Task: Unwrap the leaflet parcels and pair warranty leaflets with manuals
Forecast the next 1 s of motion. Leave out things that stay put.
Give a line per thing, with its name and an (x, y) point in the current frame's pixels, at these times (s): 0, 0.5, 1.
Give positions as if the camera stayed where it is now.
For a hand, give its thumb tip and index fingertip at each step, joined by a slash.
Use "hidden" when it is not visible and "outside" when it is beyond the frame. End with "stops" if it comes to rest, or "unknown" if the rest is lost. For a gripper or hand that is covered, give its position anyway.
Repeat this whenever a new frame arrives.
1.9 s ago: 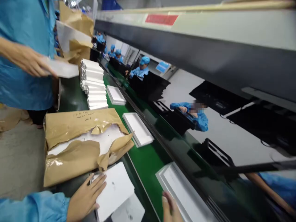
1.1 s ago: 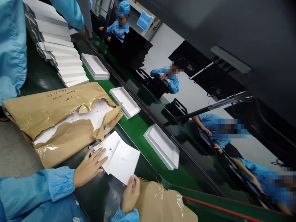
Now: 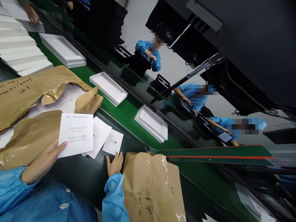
white warranty leaflet: (76, 134) (83, 140) (95, 144)
left hand: (67, 140)/(70, 131) (75, 146)/(79, 136) (87, 145)/(92, 133)

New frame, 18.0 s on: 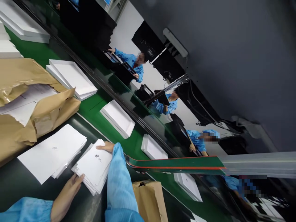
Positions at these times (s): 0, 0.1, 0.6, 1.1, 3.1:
white warranty leaflet: (52, 151) (52, 151) (52, 151) (52, 141) (69, 195)
stack of white manuals: (93, 166) (100, 170) (95, 174) (95, 170) (95, 170)
left hand: (86, 172)/(85, 167) (89, 173)/(90, 166) (58, 197)/(70, 175) (36, 155)/(34, 161) (78, 179)/(85, 163)
right hand: (98, 148)/(98, 149) (103, 149)/(102, 151) (110, 159)/(114, 149) (66, 202)/(72, 187) (91, 211)/(90, 217)

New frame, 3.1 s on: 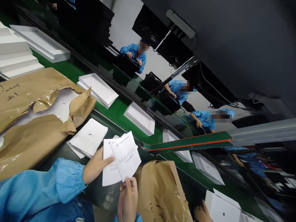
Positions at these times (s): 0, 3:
left hand: (115, 154)/(115, 145) (82, 138)/(84, 140)

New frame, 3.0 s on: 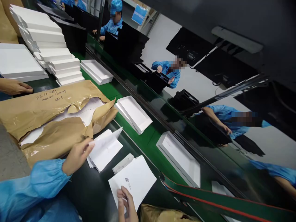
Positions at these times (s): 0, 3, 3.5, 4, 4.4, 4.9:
white warranty leaflet: (105, 144) hidden (145, 119) (146, 122) (151, 132) (151, 132)
white warranty leaflet: hidden (103, 146) (103, 146) (107, 148) (104, 148) (110, 158)

